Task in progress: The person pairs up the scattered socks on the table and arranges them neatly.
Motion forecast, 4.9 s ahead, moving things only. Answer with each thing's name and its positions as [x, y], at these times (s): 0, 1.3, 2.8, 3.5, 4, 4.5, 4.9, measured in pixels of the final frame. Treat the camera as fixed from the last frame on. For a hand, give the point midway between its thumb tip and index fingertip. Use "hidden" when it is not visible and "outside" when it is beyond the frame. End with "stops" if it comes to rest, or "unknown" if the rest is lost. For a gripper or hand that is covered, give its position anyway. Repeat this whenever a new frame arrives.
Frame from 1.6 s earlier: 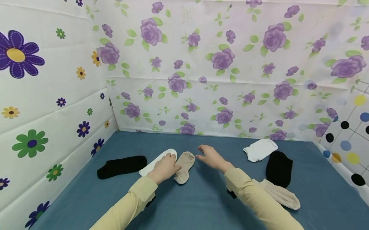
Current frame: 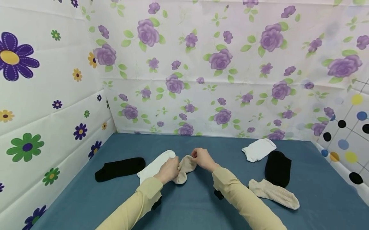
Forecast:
beige ankle sock: [185, 167] [193, 156] [209, 157] [213, 161] stops
left hand: [176, 166] [181, 151] [198, 150] [203, 155] [202, 157] [202, 157] [199, 154]
right hand: [189, 157] [205, 151] [220, 156] [224, 159] stops

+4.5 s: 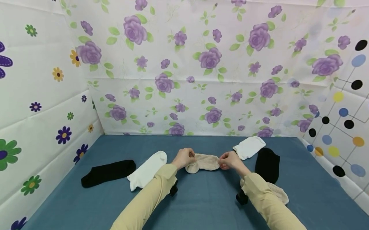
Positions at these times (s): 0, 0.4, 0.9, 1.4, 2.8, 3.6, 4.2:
left hand: [193, 157] [191, 154] [194, 153] [202, 155] [222, 161] [234, 168] [238, 173]
right hand: [216, 161] [216, 158] [219, 155] [225, 154] [243, 164] [262, 171] [271, 180]

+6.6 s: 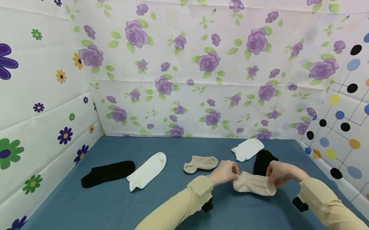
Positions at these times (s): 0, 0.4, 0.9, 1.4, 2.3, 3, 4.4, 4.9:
beige ankle sock: [254, 184] [247, 181] [239, 174] [232, 170] [217, 161] [204, 160] [200, 163] [201, 163]
left hand: [234, 174] [228, 172] [221, 166] [214, 163] [201, 156] [188, 155] [187, 155] [191, 156]
right hand: [264, 180] [257, 176] [249, 170] [242, 165] [226, 154] [214, 153] [210, 151] [207, 155]

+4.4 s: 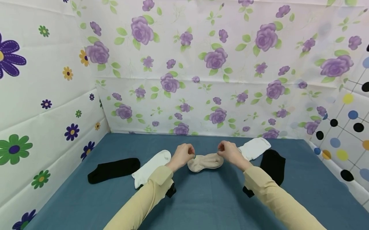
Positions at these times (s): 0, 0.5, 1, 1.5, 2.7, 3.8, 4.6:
beige ankle sock: [206, 162] [206, 162] [207, 162] [207, 163] [207, 157] [205, 148] [205, 145]
left hand: [192, 154] [196, 155] [196, 162] [196, 164] [196, 158] [196, 155] [197, 152]
right hand: [215, 150] [212, 154] [212, 160] [212, 163] [212, 159] [210, 154] [208, 152]

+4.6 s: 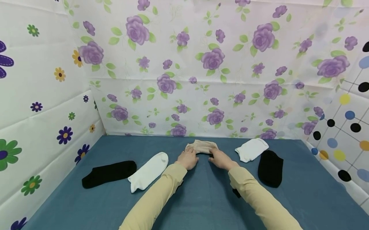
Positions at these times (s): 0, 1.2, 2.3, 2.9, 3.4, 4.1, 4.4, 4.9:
left hand: [195, 154] [191, 148] [165, 160] [151, 170] [146, 175] [147, 175] [145, 173] [133, 173]
right hand: [206, 153] [208, 143] [191, 154] [175, 161] [165, 166] [164, 172] [164, 169] [166, 158]

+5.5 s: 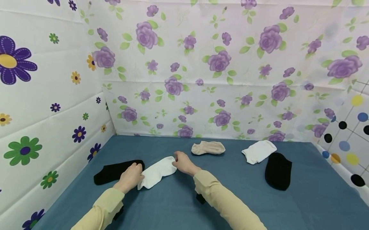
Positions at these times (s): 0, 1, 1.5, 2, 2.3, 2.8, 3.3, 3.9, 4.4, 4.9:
white ankle sock: [157, 172] [160, 174] [160, 173] [160, 171] [163, 169] [167, 167] [174, 166] [185, 165] [190, 166] [198, 167]
left hand: [141, 174] [144, 167] [146, 161] [149, 158] [151, 155] [157, 153] [164, 151] [172, 151] [178, 151] [186, 152]
right hand: [172, 156] [175, 161] [177, 160] [179, 159] [181, 157] [187, 156] [193, 156] [202, 156] [209, 156] [216, 158]

